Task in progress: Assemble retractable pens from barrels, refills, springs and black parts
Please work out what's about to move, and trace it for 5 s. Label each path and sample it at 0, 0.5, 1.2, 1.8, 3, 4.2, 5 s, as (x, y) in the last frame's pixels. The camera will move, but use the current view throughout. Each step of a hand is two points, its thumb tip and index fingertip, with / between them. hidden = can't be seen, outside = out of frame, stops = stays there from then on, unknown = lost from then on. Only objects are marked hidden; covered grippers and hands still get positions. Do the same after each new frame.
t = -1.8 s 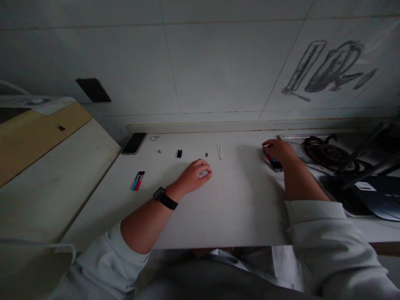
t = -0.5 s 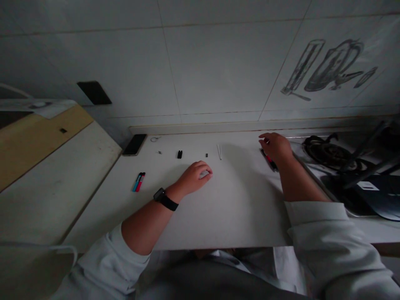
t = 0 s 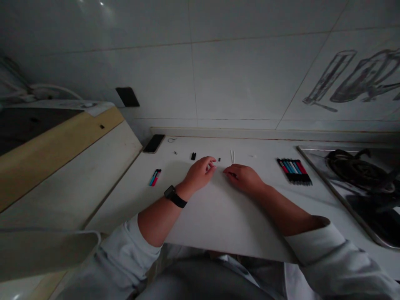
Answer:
red pen barrel: (156, 177) (156, 177) (165, 179) (215, 177) (212, 164) (218, 168) (221, 170)
right hand: (228, 174)/(224, 174) (227, 176)/(223, 178) (227, 176)/(223, 178) (222, 182)/(218, 178) (256, 156)/(254, 148) (228, 166)/(227, 165) (224, 170)/(223, 168)

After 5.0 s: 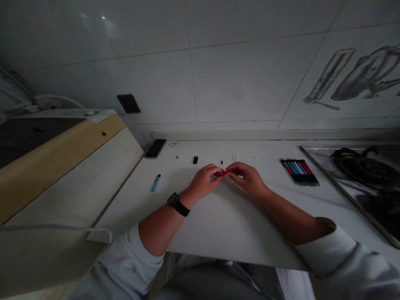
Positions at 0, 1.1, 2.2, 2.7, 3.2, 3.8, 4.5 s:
red pen barrel: (224, 173) (241, 189) stops
black pen grip section: (197, 160) (197, 160) (197, 160) (200, 160) (229, 159) (230, 163) (225, 167)
small metal pen tip: (177, 157) (177, 156) (182, 156) (185, 151) (199, 156) (216, 163) (219, 167)
left hand: (223, 177)/(225, 175) (182, 155)/(183, 150) (186, 155)/(187, 155) (186, 153)/(186, 153) (199, 156)/(197, 155) (216, 167)/(213, 165) (220, 169)/(218, 168)
right hand: (227, 173)/(226, 171) (239, 177)/(237, 179) (205, 162)/(198, 158) (204, 159)/(202, 159) (230, 161)/(226, 160) (234, 165)/(230, 162) (230, 168)/(228, 166)

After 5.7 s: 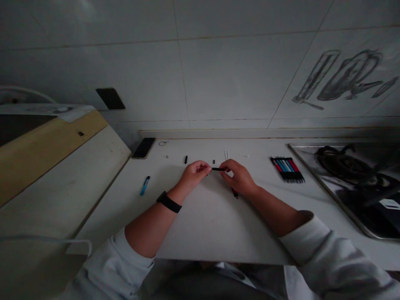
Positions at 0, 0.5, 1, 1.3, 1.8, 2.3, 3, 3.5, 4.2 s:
black pen grip section: (217, 169) (216, 169) (216, 169) (217, 170) (209, 167) (207, 162) (207, 163) (208, 162) (213, 169)

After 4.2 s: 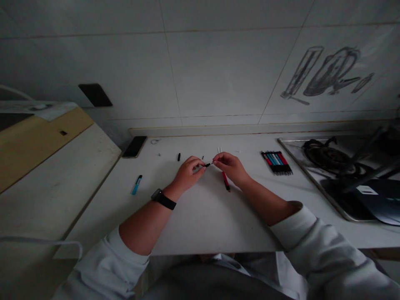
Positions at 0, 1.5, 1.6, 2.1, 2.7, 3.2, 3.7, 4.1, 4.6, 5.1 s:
red pen barrel: (226, 181) (226, 181) (226, 181) (226, 181) (226, 181) (226, 181) (226, 181) (226, 181) (224, 158) (224, 156)
thin white pen refill: (220, 150) (226, 154) (227, 157) (216, 161) (213, 163) (213, 166) (215, 166) (212, 160) stops
right hand: (213, 162)/(214, 161) (230, 162)/(225, 163) (229, 163)/(226, 165) (220, 160)/(216, 162) (218, 162)/(214, 164) (216, 166)/(211, 168) (223, 167)/(210, 158) (224, 169)/(224, 162) (222, 161)/(220, 159) (224, 159)/(221, 158)

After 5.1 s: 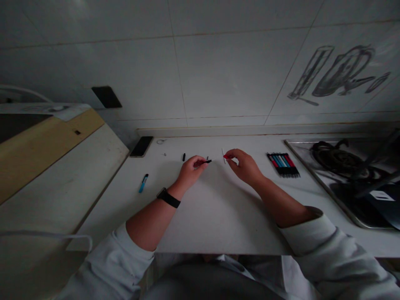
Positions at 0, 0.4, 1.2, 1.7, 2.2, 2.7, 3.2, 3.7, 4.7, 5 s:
red pen barrel: (229, 157) (227, 160) (222, 168) stops
black pen grip section: (208, 162) (208, 164) (212, 168) stops
left hand: (206, 164)/(206, 162) (206, 166)/(207, 163) (210, 167)/(209, 171) (209, 166)/(209, 173) (210, 169)/(210, 166) (210, 167)/(209, 169) stops
right hand: (229, 160)/(225, 158) (227, 162)/(222, 162) (220, 168)/(216, 168) stops

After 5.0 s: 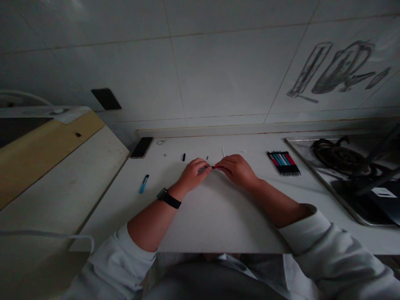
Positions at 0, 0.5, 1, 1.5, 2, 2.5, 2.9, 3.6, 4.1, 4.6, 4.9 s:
red pen barrel: (221, 168) (222, 168) (220, 162) (237, 156) (243, 151) (270, 138) (287, 137) (269, 152) (269, 154) (270, 160) (270, 160)
black pen grip section: (212, 167) (211, 168) (215, 170) (236, 170) (241, 165) (263, 152) (279, 149) (276, 168) stops
small metal pen tip: hidden hidden hidden (235, 176) (240, 172) (259, 159) (275, 154) hidden hidden hidden hidden
right hand: (218, 168)/(215, 168) (219, 168)/(216, 167) (226, 155)/(227, 155) (236, 147)/(237, 143) (244, 141)/(246, 137) (273, 129)/(276, 126) (288, 129)/(292, 125) (262, 152)/(264, 148) (263, 154)/(265, 150) (263, 145)/(263, 145) (249, 145)/(244, 142)

